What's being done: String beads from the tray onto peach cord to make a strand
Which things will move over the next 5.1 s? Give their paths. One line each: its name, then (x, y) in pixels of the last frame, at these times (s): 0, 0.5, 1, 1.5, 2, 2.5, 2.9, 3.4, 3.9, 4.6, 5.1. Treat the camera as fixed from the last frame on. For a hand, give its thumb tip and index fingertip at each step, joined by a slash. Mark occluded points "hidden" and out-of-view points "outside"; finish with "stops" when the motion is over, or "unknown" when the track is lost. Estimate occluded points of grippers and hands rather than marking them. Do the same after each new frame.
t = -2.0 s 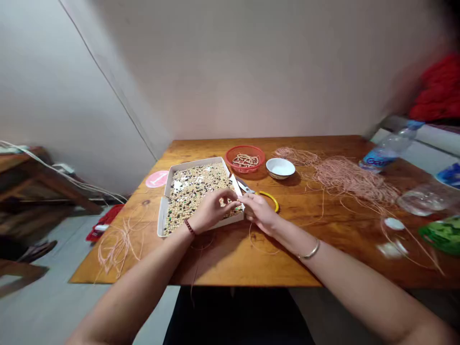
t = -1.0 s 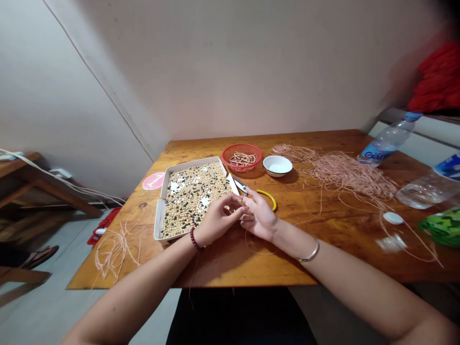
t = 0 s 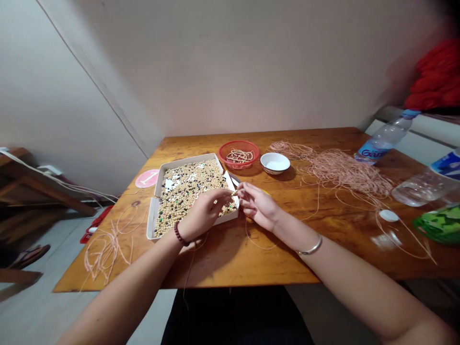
left hand: (228, 201)/(234, 196) (229, 201)/(237, 196) (229, 202)/(236, 197) (225, 201)/(233, 196) (228, 202)/(235, 197) (226, 201)/(233, 197) (224, 201)/(232, 196) (222, 197)/(229, 195) (217, 194)/(225, 193) (224, 194)/(228, 194) (227, 197)/(230, 196)
right hand: (241, 184)/(240, 188) (240, 186)/(235, 188) (238, 188)/(233, 189) (242, 185)/(237, 188) (237, 189)/(232, 191) (240, 186)/(235, 189) (243, 185)/(239, 188) (248, 181)/(250, 187) (234, 188)/(234, 197) (234, 191)/(235, 193) (237, 191)/(237, 194)

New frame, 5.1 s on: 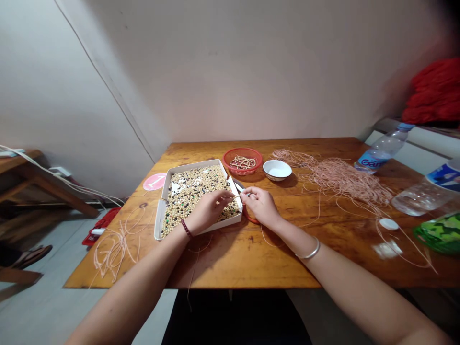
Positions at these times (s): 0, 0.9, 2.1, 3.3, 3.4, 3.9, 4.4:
peach cord strung with beads: (237, 196) (240, 193) (242, 190) (245, 191) stops

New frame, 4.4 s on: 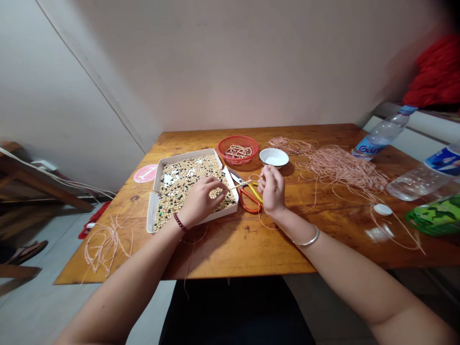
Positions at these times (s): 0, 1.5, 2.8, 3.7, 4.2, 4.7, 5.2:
left hand: (227, 192)/(228, 194) (220, 188)/(220, 189) (215, 187)/(216, 188) stops

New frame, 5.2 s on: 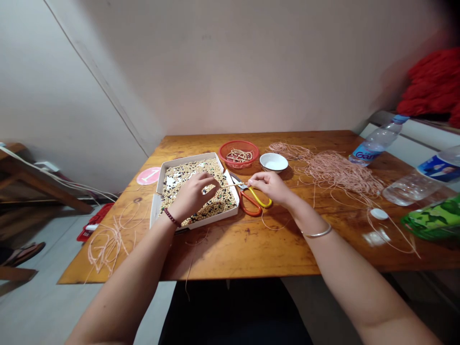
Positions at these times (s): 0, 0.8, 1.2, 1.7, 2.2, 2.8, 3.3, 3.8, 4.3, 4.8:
peach cord strung with beads: (237, 185) (234, 184) (235, 183) (235, 184) (235, 184) (233, 184) (232, 180) (229, 183) (226, 185) (220, 194)
left hand: (219, 188)/(219, 189) (216, 186)/(218, 187) (217, 186)/(218, 187) (218, 185)/(218, 186) (217, 187)/(218, 188) (215, 186)/(217, 187) (217, 181)/(218, 182) (217, 177)/(217, 180) (212, 176)/(212, 181) (210, 179)/(212, 181)
right hand: (247, 182)/(247, 188) (246, 183)/(244, 185) (246, 182)/(246, 185) (247, 177)/(247, 184) (248, 178)/(248, 185) (246, 185)/(245, 184) (243, 183)/(244, 185) (237, 188)/(237, 191) (235, 188)/(235, 195) (226, 210)/(224, 211)

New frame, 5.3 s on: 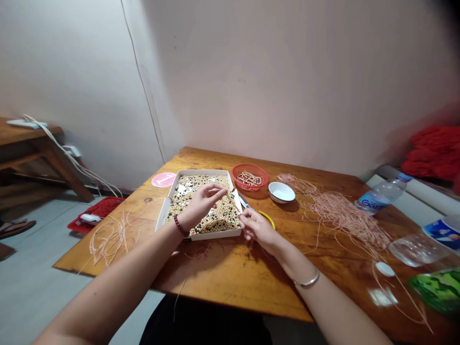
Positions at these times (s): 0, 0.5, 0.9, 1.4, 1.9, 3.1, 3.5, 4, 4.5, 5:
right hand: (238, 217)/(241, 221) (243, 211)/(245, 217) (244, 210)/(244, 217) (245, 208)/(246, 217) (243, 209)/(244, 215) (242, 209)/(243, 215) (244, 208)/(242, 215) (246, 213)/(244, 217) (246, 207)/(244, 216) (252, 201)/(243, 224)

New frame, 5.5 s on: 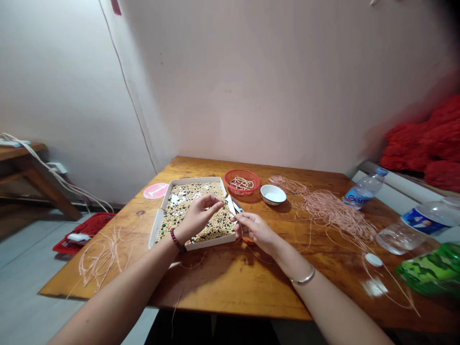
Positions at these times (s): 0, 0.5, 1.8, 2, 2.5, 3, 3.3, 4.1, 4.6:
right hand: (237, 216)/(231, 221) (238, 217)/(237, 223) (239, 216)/(241, 221) (239, 214)/(242, 223) (240, 213)/(243, 222) (238, 218)/(241, 225) (241, 212)/(238, 220) (241, 212)/(244, 224) (245, 208)/(243, 219)

